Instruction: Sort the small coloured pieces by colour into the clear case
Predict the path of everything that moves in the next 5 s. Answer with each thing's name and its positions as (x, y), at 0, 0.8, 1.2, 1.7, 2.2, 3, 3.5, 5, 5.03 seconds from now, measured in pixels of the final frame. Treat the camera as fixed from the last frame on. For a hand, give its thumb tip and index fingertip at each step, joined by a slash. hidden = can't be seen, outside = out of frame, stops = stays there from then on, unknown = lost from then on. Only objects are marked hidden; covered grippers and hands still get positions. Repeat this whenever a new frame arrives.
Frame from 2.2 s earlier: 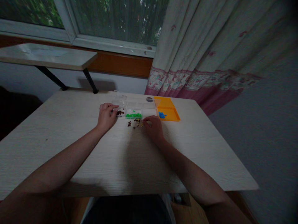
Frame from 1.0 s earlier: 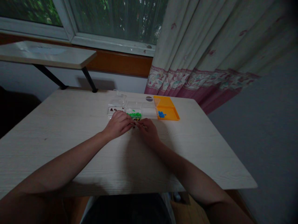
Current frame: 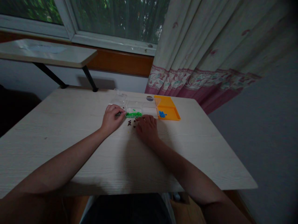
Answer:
small dark brown piece: hidden (136, 124) (138, 124) (137, 122) (134, 122) (122, 110) hidden hidden hidden
small dark brown piece: hidden hidden hidden hidden hidden (129, 123) (135, 124) stops
left hand: (125, 113)/(124, 113) (124, 112)/(123, 112) (119, 109)/(118, 107) (133, 124)/(136, 119) (133, 124)/(134, 121) (122, 110)/(121, 109) (122, 111)/(121, 109) (135, 127)/(137, 120) (135, 127)/(136, 120)
right hand: (138, 125)/(137, 121) (137, 125)/(136, 124) (139, 123)/(138, 122) (137, 122)/(137, 123) (137, 121)/(136, 124) (133, 128)/(130, 122) (136, 126)/(135, 125) (137, 123)/(137, 123) (137, 123)/(137, 123)

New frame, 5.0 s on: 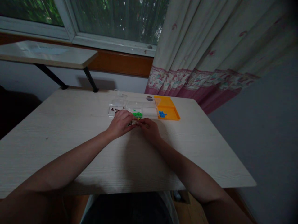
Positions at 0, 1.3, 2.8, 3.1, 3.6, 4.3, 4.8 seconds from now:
small dark brown piece: (136, 123) (122, 110) hidden hidden hidden hidden hidden
small dark brown piece: (130, 124) (131, 126) (137, 125) (137, 123) (139, 120) (135, 121) (119, 108)
left hand: (136, 126)/(137, 120) (122, 109)/(121, 108) (120, 108)/(119, 108) (120, 108)/(120, 107) (128, 116)/(131, 113) (133, 123)/(134, 121) (118, 107)/(118, 108)
right hand: (138, 123)/(137, 123) (133, 129)/(131, 125) (137, 127)/(136, 125) (139, 124)/(137, 123) (140, 121)/(138, 121) (138, 123)/(136, 121) (134, 128)/(131, 124)

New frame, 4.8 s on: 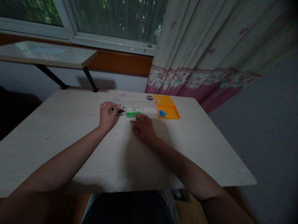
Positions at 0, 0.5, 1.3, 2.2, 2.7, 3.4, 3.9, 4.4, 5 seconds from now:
small dark brown piece: (131, 121) (132, 126) (134, 126) (136, 126) (137, 123) (136, 123) (116, 108) hidden hidden
left hand: (118, 106)/(118, 107) (118, 107)/(118, 107) (120, 107)/(119, 108) (128, 116)/(129, 114) (133, 125)/(135, 121) (134, 125)/(135, 123) (115, 106)/(116, 111) (118, 107)/(117, 109) (119, 109)/(118, 109)
right hand: (134, 127)/(131, 123) (133, 128)/(132, 124) (135, 128)/(134, 126) (139, 127)/(136, 125) (138, 125)/(136, 124) (140, 121)/(138, 124) (143, 121)/(141, 118) (141, 124)/(138, 119) (138, 125)/(136, 123)

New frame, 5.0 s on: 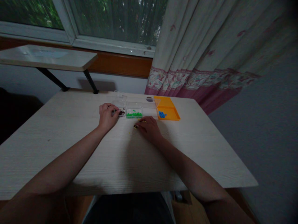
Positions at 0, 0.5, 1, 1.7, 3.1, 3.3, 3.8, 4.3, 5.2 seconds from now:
small dark brown piece: (135, 126) (134, 126) (136, 123) (135, 124) (116, 109) hidden hidden hidden hidden
left hand: (119, 110)/(118, 110) (120, 111)/(119, 110) (133, 125)/(136, 121) (134, 127)/(135, 124) (116, 108)/(116, 109) (115, 108)/(117, 108) (121, 111)/(122, 110) (134, 127)/(136, 122) (134, 127)/(133, 125)

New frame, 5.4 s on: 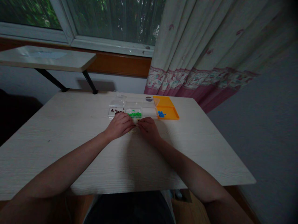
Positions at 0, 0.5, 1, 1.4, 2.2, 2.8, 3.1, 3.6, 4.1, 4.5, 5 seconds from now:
small dark brown piece: (135, 125) (132, 121) (122, 113) hidden hidden hidden hidden hidden hidden hidden hidden
left hand: (133, 127)/(133, 125) (130, 122)/(130, 120) (122, 113)/(120, 113) (120, 111)/(118, 112) (118, 111)/(117, 111) (118, 111)/(118, 111) (118, 111)/(118, 111) (121, 113)/(122, 113) (127, 119)/(128, 118) (128, 121)/(131, 120) (132, 125)/(134, 121)
right hand: (138, 125)/(136, 125) (142, 121)/(139, 122) (145, 118)/(144, 119) (144, 120)/(145, 121) (144, 121)/(144, 121) (143, 121)/(142, 121) (142, 121)/(142, 122) (141, 122)/(141, 122) (141, 122)/(141, 122) (142, 121)/(142, 121) (140, 122)/(138, 123)

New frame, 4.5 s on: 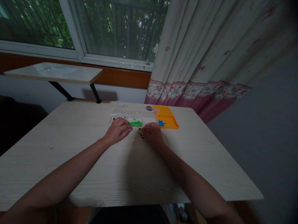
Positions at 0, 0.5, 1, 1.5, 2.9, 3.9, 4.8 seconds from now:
small dark brown piece: (140, 133) (138, 131) (136, 133) (135, 134) (126, 122) hidden hidden
left hand: (130, 130)/(132, 129) (133, 134)/(135, 129) (133, 136)/(135, 131) (133, 136)/(134, 133) (125, 124)/(126, 122) (119, 119)/(118, 118) (120, 120)/(120, 119)
right hand: (143, 129)/(142, 130) (141, 131)/(139, 132) (139, 133)/(137, 133) (138, 134)/(136, 135) (145, 127)/(144, 129) (142, 130)/(140, 128) (142, 130)/(141, 130)

